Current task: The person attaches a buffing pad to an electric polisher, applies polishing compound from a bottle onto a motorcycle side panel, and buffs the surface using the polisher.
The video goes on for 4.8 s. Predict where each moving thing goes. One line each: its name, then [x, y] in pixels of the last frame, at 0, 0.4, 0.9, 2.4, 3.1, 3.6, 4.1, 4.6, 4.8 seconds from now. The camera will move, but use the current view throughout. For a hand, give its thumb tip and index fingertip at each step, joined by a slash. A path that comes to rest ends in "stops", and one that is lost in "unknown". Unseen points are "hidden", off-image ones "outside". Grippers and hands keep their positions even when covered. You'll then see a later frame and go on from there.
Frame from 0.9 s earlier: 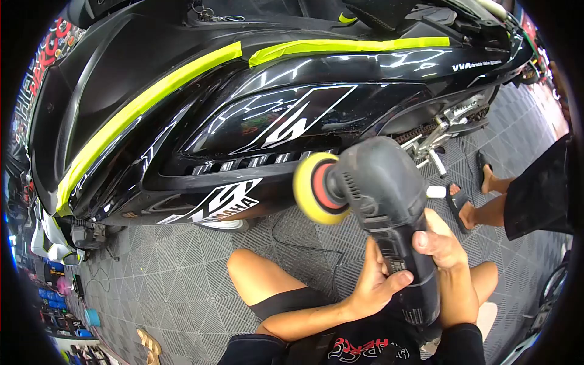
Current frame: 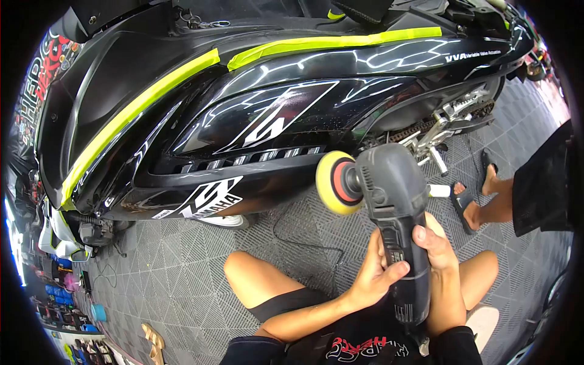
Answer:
black electric polisher with yellow pad: [391, 212] [364, 208] [336, 215] [221, 224] [327, 249] [356, 249] [337, 226] [324, 223] [272, 245]
left hand: [407, 264]/[390, 222] [385, 270]/[367, 219] [362, 280]/[350, 225] [262, 310]/[252, 227] [341, 319]/[345, 246] [365, 298]/[364, 250] [341, 276]/[337, 238] [323, 279]/[322, 236] [319, 276]/[315, 237]
right hand: [418, 232]/[388, 219] [388, 238]/[362, 217] [357, 249]/[335, 220] [215, 301]/[222, 229] [327, 316]/[325, 241] [371, 294]/[362, 249] [348, 275]/[336, 242] [333, 279]/[320, 239] [303, 295]/[298, 239]

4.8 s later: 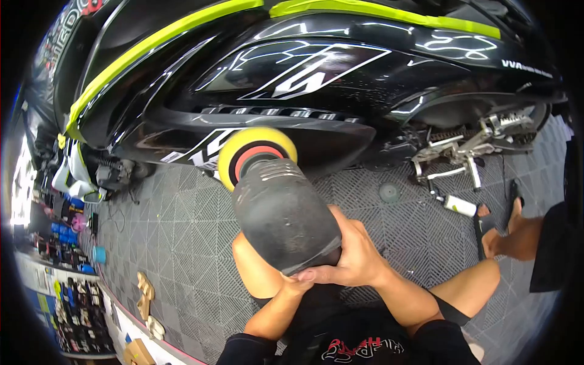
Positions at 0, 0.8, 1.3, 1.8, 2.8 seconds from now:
black electric polisher with yellow pad: [283, 214] [356, 209] [278, 238] [326, 213] [321, 209]
left hand: [326, 262]/[332, 218] [349, 266]/[347, 221] [293, 294]/[300, 216] [325, 279]/[324, 218] [343, 271]/[338, 223]
right hand: [302, 279]/[314, 214] [357, 267]/[353, 220] [295, 294]/[313, 230] [326, 295]/[345, 251] [333, 296]/[342, 250]

